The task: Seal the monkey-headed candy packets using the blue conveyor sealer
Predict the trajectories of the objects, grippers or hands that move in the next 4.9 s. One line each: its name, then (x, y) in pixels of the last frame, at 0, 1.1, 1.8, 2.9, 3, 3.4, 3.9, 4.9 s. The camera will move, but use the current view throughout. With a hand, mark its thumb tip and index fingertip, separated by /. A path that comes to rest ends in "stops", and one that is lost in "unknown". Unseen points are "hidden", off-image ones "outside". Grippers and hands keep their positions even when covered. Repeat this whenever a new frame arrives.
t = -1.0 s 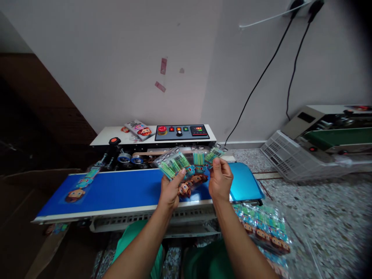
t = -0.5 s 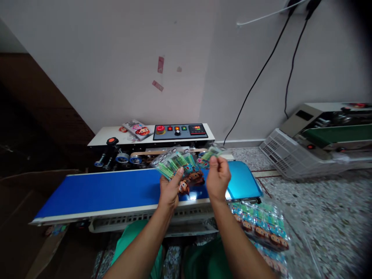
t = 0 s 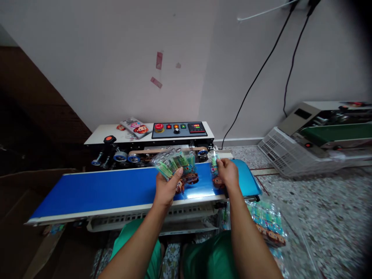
monkey-headed candy packet: (216, 168) (124, 180) (124, 180) hidden hidden hidden hidden hidden
monkey-headed candy packet: hidden (217, 167) hidden (52, 186) hidden hidden hidden hidden
monkey-headed candy packet: hidden hidden (210, 161) (153, 176) (153, 176) (153, 176) (153, 176) hidden
monkey-headed candy packet: hidden hidden hidden (216, 161) (220, 165) (203, 168) (158, 172) (158, 172)
left hand: (182, 169)/(178, 161) (186, 171)/(183, 166) (185, 170)/(181, 165) (189, 173)/(185, 169) (188, 173)/(184, 168) (189, 172)/(186, 169) (186, 171)/(184, 167) (185, 169)/(185, 166)
right hand: (218, 159)/(216, 163) (221, 157)/(220, 159) (219, 154)/(214, 154) (223, 155)/(218, 154) (226, 156)/(223, 158) (209, 157)/(208, 156) (222, 156)/(215, 156) unknown

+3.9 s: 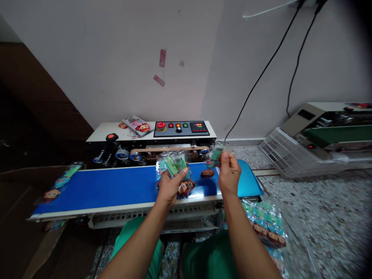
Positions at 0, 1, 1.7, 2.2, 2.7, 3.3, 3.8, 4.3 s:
bunch of monkey-headed candy packets: (178, 170) (177, 170) (181, 171) (179, 169) (184, 171) (189, 169) hidden hidden
monkey-headed candy packet: (214, 159) hidden (103, 180) hidden hidden hidden hidden hidden
monkey-headed candy packet: hidden hidden (200, 169) (156, 175) (156, 175) hidden hidden hidden
monkey-headed candy packet: hidden hidden hidden (222, 167) (198, 169) (145, 176) (145, 176) hidden

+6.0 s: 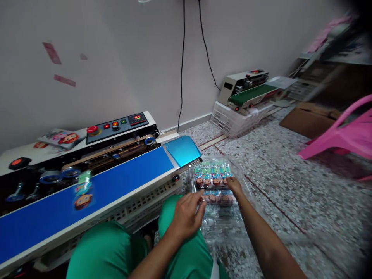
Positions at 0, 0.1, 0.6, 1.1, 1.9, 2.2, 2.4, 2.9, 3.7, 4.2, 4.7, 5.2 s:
bunch of monkey-headed candy packets: (213, 174) (213, 174) (212, 174) (204, 176) (204, 176) (210, 183) (217, 164) (184, 149) (143, 150) (112, 156) (120, 157) (123, 159)
monkey-headed candy packet: hidden hidden hidden hidden hidden hidden hidden hidden hidden hidden (145, 133) (161, 146)
left hand: (202, 202)/(202, 190) (203, 203)/(205, 191) (201, 198)/(203, 189) (201, 196)/(204, 192) (200, 196)/(203, 192) (198, 191)/(200, 187) (209, 173)/(194, 152) (187, 150)/(185, 141) (149, 166)/(151, 152) (124, 162)/(125, 154) (127, 160)/(127, 157) (129, 163)/(130, 159)
right hand: (224, 174)/(224, 177) (220, 173)/(222, 175) (208, 170)/(215, 173) (200, 169)/(204, 173) (199, 173)/(202, 175) (213, 171)/(213, 173) (215, 166)/(215, 162) (183, 156)/(185, 147) (142, 162)/(146, 143) (123, 148)/(125, 145) (157, 129)/(155, 131) (167, 139)/(169, 143)

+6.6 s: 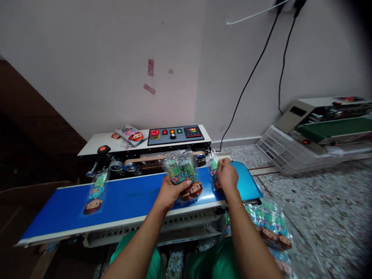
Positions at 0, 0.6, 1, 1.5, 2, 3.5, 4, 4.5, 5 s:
monkey-headed candy packet: (214, 170) (169, 179) (125, 188) (125, 188) hidden hidden hidden hidden hidden
monkey-headed candy packet: hidden hidden (211, 159) (209, 171) hidden hidden hidden hidden hidden
monkey-headed candy packet: hidden hidden hidden hidden hidden (221, 167) (204, 173) (159, 183) (159, 183)
right hand: (220, 161)/(221, 163) (196, 166)/(193, 167) (221, 156)/(214, 156) (213, 163)/(212, 164) (196, 165)/(193, 164) (228, 156)/(224, 157) (209, 160)/(209, 159) (201, 162)/(197, 161) (197, 165)/(196, 163)

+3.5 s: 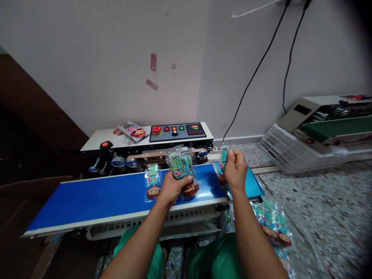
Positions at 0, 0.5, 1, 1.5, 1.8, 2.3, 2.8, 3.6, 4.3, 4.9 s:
monkey-headed candy packet: (223, 164) (205, 170) (161, 179) (161, 179) (161, 179) hidden hidden hidden hidden hidden
monkey-headed candy packet: hidden hidden hidden hidden (199, 166) (219, 171) (186, 177) (111, 188) hidden hidden
monkey-headed candy packet: hidden hidden hidden hidden hidden hidden hidden (207, 170) (147, 182) (147, 182)
monkey-headed candy packet: hidden hidden hidden hidden hidden hidden hidden hidden (215, 156) (205, 170)
right hand: (231, 153)/(226, 154) (211, 157)/(211, 156) (204, 159)/(199, 158) (199, 161)/(198, 160) (207, 157)/(205, 157) (222, 158)/(221, 161) (201, 161)/(196, 159) (213, 159)/(212, 160) (226, 153)/(221, 152) (208, 159)/(208, 158)

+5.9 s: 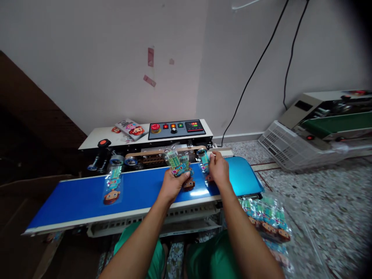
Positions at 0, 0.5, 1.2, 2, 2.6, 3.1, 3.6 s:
monkey-headed candy packet: (206, 166) (164, 170) (164, 170) hidden hidden hidden hidden
monkey-headed candy packet: hidden (210, 156) (196, 174) (196, 174) hidden hidden hidden
monkey-headed candy packet: hidden (175, 164) (184, 168) (212, 167) (193, 211) (193, 211) hidden
left hand: (193, 173)/(189, 165) (193, 172)/(190, 163) (199, 177)/(198, 171) (200, 180)/(198, 168) (235, 209)/(232, 195) (260, 253)/(267, 242) (259, 242)/(265, 237)
right hand: (212, 154)/(212, 153) (221, 152)/(215, 152) (201, 158)/(196, 155) (217, 159)/(216, 160) (292, 200)/(284, 200) (286, 223)/(288, 228) (275, 214)/(281, 221)

